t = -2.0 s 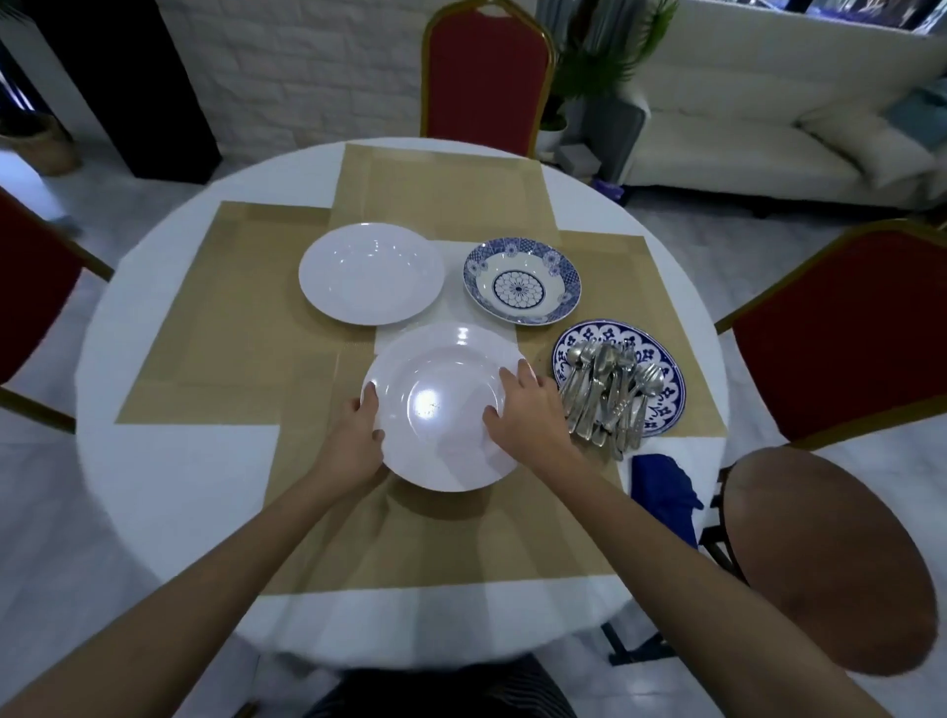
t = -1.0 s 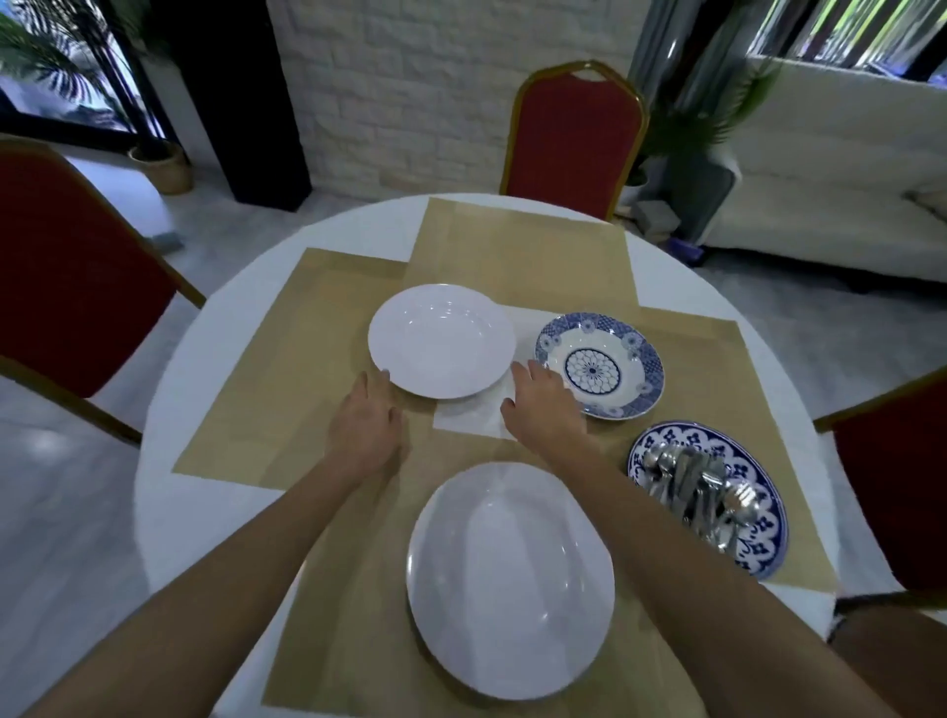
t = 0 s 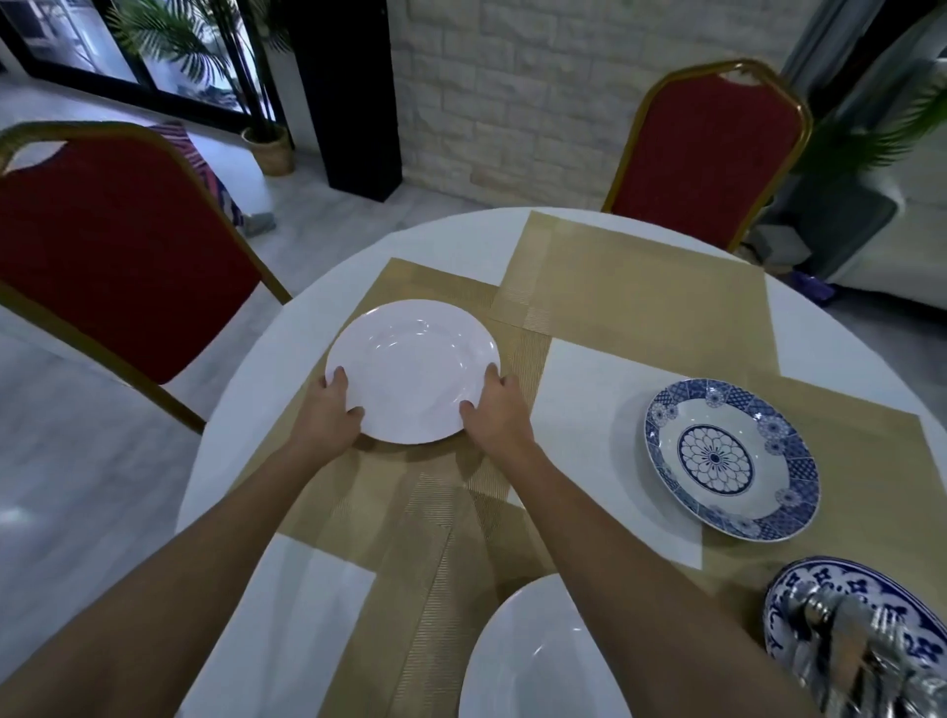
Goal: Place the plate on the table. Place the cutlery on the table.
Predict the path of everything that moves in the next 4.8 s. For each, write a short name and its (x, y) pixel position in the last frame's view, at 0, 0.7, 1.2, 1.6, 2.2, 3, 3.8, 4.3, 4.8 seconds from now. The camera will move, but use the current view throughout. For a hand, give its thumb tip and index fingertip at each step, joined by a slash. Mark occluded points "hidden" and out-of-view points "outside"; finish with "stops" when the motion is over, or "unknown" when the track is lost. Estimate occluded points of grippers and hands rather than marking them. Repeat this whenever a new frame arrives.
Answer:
blue-rimmed patterned bowl: (729, 459) (714, 456) (705, 423) (659, 307) (652, 291) stops
navy floral patterned plate: (866, 644) (866, 644) (866, 644) (866, 644) (866, 644) (849, 668) (832, 552) (823, 494) (841, 498)
left hand: (359, 404)/(337, 365) (641, 446)/(634, 397) (652, 429)/(661, 375) (614, 314)/(620, 274) (620, 296)/(614, 268) (821, 674)/(845, 610) (808, 549)/(799, 506) (786, 487)/(779, 456) (781, 495)/(758, 500)
right hand: (465, 398)/(494, 361) (740, 454)/(768, 424) (767, 444)/(774, 422) (712, 310)/(710, 309) (710, 299)/(707, 290) (945, 710)/outside (930, 587)/(924, 579) (901, 519)/(897, 513) (897, 516)/(887, 524)

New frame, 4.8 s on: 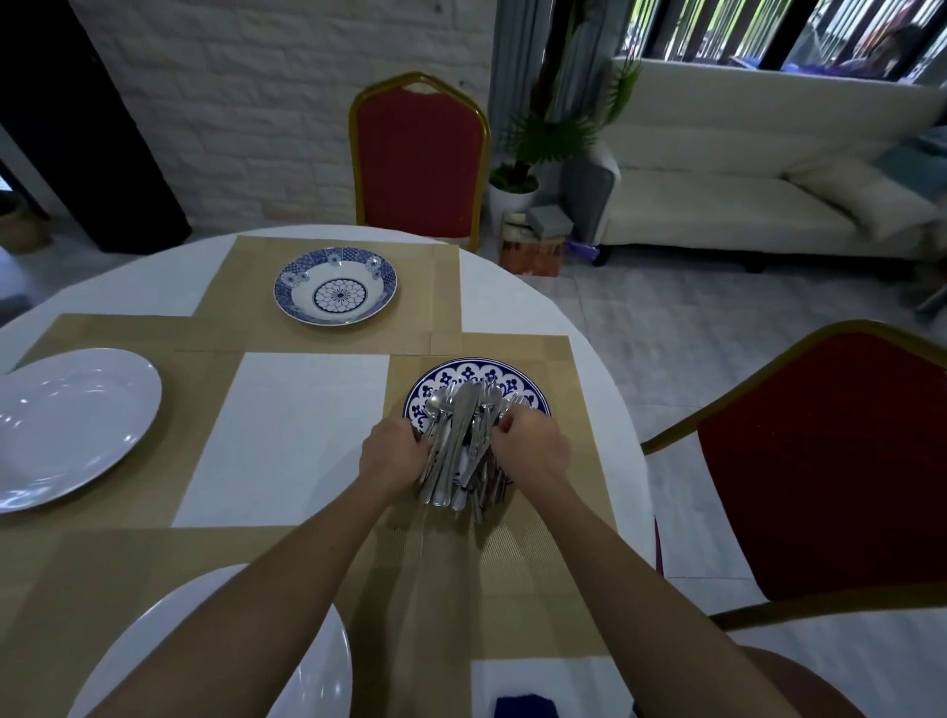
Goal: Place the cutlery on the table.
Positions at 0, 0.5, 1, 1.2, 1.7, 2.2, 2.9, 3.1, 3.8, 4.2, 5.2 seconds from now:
silver spoon: hidden (410, 429) (307, 433) (182, 470) outside outside stops
silver fork: hidden hidden (437, 423) (400, 423) (171, 528) (104, 572) (53, 679) (69, 674) (68, 687) (55, 694) (53, 690)
left hand: (425, 433)/(413, 444) (391, 452)/(393, 471) (292, 452)/(299, 457) (168, 496)/(175, 500) outside outside outside outside outside outside (359, 499)/(366, 452)
right hand: (504, 420)/(502, 429) (442, 424)/(455, 438) (423, 421)/(432, 440) (386, 427)/(382, 438) (126, 566)/(126, 577) (37, 618)/(41, 627) outside outside (35, 714)/outside outside (458, 479)/(460, 458)

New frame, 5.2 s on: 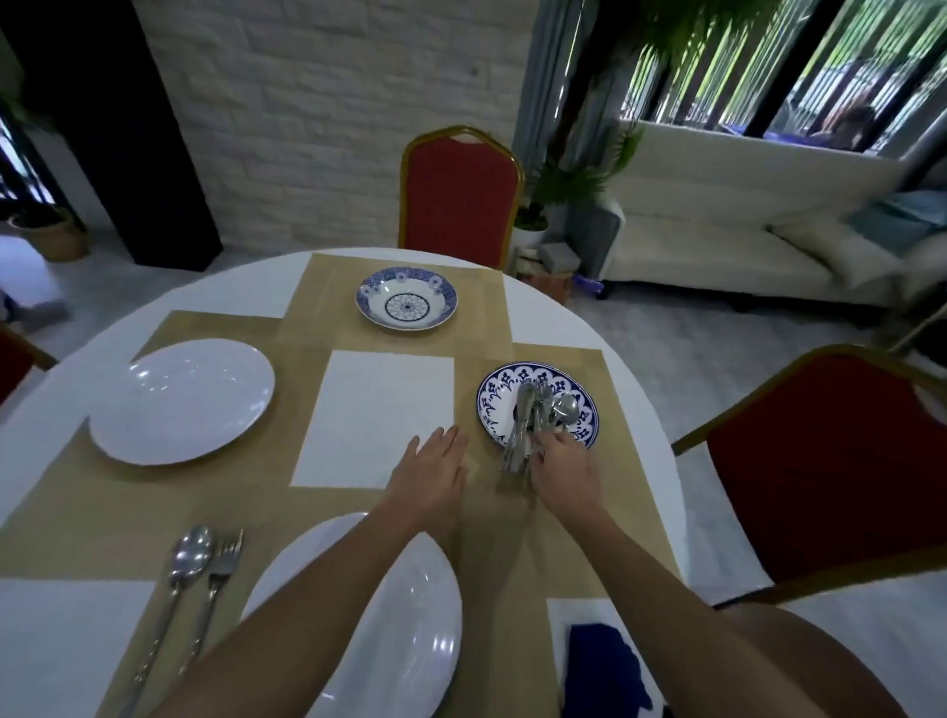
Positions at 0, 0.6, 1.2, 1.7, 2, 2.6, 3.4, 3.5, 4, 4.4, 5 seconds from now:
silver table knife: hidden (520, 424) (501, 418) (272, 550) (229, 602) (237, 609) (233, 625) (236, 605) stops
left hand: (462, 459)/(462, 425) (485, 470)/(498, 422) (387, 452)/(385, 412) (63, 626)/(69, 590) (57, 662)/(62, 621) (50, 667)/(58, 618) (74, 643)/(68, 601) (95, 613)/(94, 578) (344, 479)/(346, 443) (508, 443)/(506, 433) (557, 443)/(548, 425)
right hand: (537, 449)/(534, 435) (519, 426)/(533, 443) (501, 419)/(503, 444) (264, 584)/(262, 607) (203, 647)/(209, 663) (222, 624)/(217, 628) (235, 605)/(234, 569) (258, 570)/(263, 566) (471, 475)/(472, 456) (578, 446)/(566, 452) (566, 440)/(580, 455)

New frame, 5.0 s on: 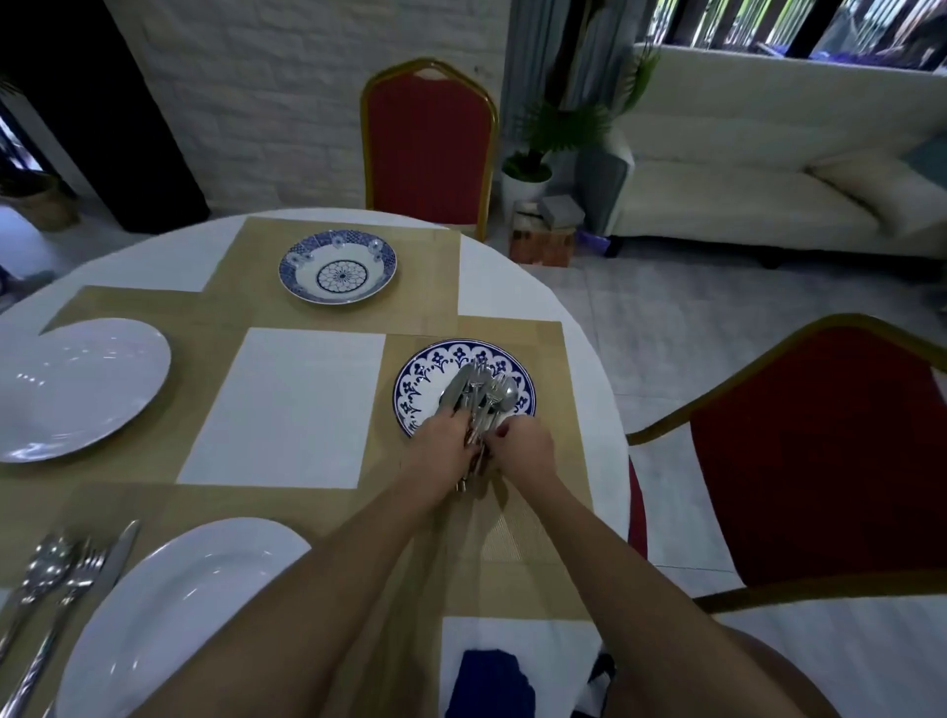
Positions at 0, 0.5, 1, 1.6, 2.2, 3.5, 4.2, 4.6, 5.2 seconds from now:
silver spoon: (496, 419) (500, 418) (499, 418) (482, 469) (513, 461) (482, 532) (489, 530) stops
silver fork: hidden (461, 422) (440, 417) (420, 532) (482, 565) (491, 568) (492, 572) (492, 579) (502, 579)
left hand: (476, 438)/(470, 416) (465, 441)/(449, 420) (444, 443)/(439, 433) (455, 558)/(447, 562) (512, 587)/(512, 586) (417, 624)/(411, 591) (413, 642)/(394, 589) stops
right hand: (489, 433)/(499, 453) (500, 433)/(503, 445) (502, 435)/(502, 438) (525, 491)/(504, 481) (546, 480)/(527, 470) (503, 532)/(498, 523) (520, 577)/(515, 566) (516, 585)/(508, 569) (455, 440)/(450, 436)

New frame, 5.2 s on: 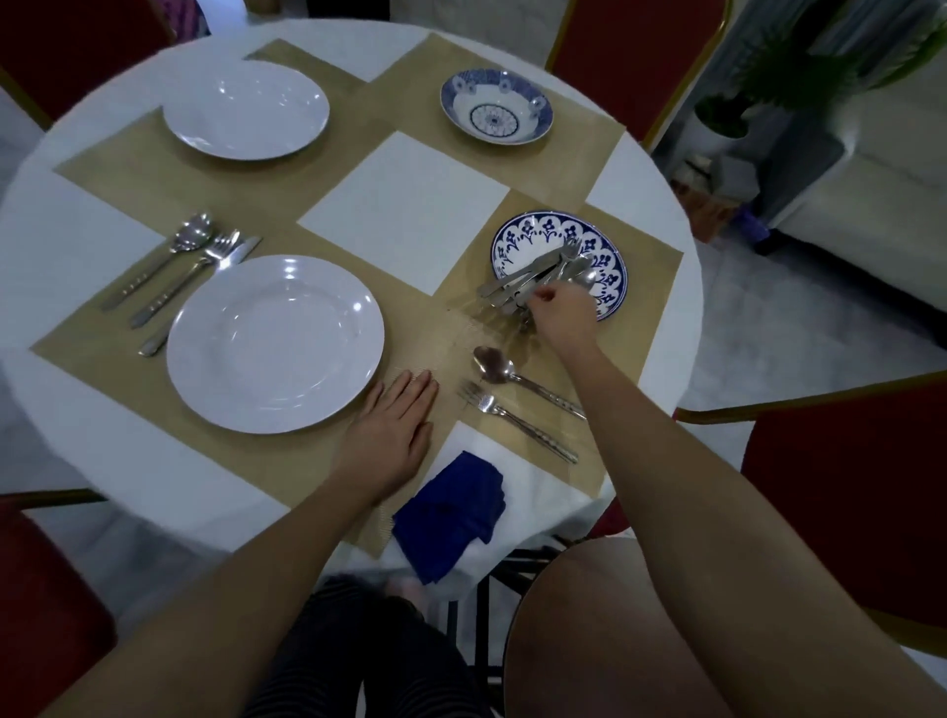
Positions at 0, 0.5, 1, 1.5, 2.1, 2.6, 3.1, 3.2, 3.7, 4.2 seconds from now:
silver table knife: hidden hidden (532, 273) (533, 278) (547, 359) stops
left hand: (426, 418)/(430, 382) (426, 422)/(430, 381) (425, 421)/(431, 381) (423, 420)/(431, 384) (425, 421)/(431, 383) (424, 422)/(431, 383) (448, 392)/(447, 374) (463, 362)/(465, 344) (499, 287)/(516, 269) (499, 288)/(500, 276)
right hand: (533, 292)/(530, 289) (507, 278)/(521, 271) (511, 281)/(525, 282) (547, 326)/(544, 313) (597, 381)/(584, 376) (596, 375)/(581, 369) (619, 347)/(603, 336) (615, 325)/(600, 315) (565, 295)/(580, 295) (578, 310)/(575, 312)

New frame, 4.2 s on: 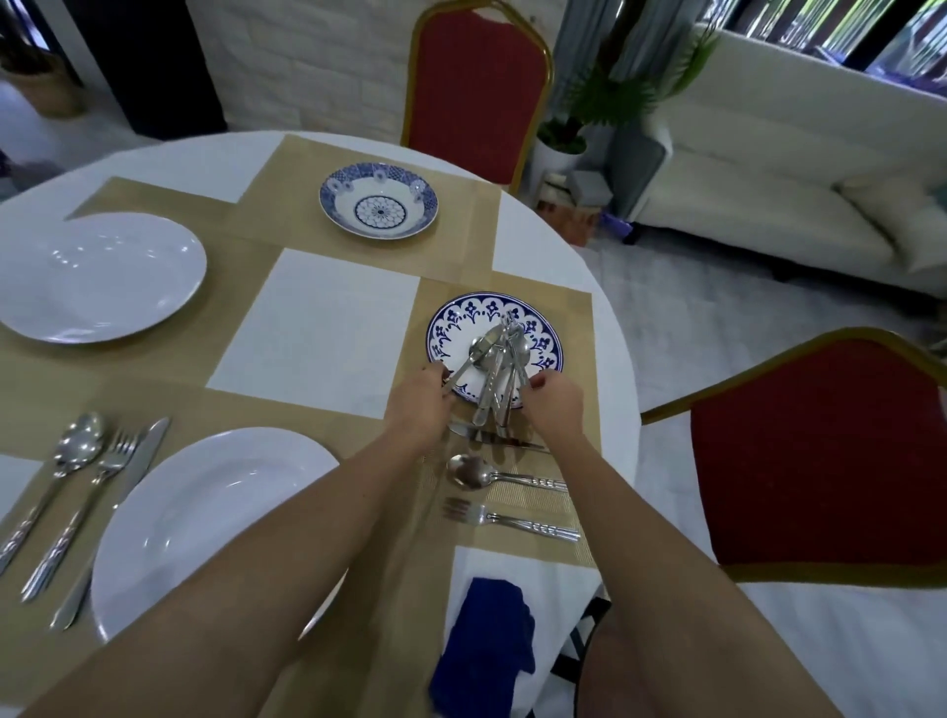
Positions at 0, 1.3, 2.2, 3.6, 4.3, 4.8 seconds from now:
silver spoon: hidden (547, 368) (573, 364) (518, 215) (486, 241) (482, 249)
silver fork: hidden (473, 373) (430, 369) (364, 213) (423, 211) (428, 226)
silver fork: (518, 357) (515, 341) stops
left hand: (449, 392)/(446, 378) (460, 384)/(454, 385) (399, 383)/(407, 386) (321, 198)/(323, 203) (389, 173)/(398, 177) (414, 177)/(418, 179)
right hand: (529, 389)/(526, 389) (560, 374)/(564, 385) (609, 366)/(587, 368) (533, 197)/(537, 195) (486, 220)/(489, 222) (479, 227)/(490, 230)

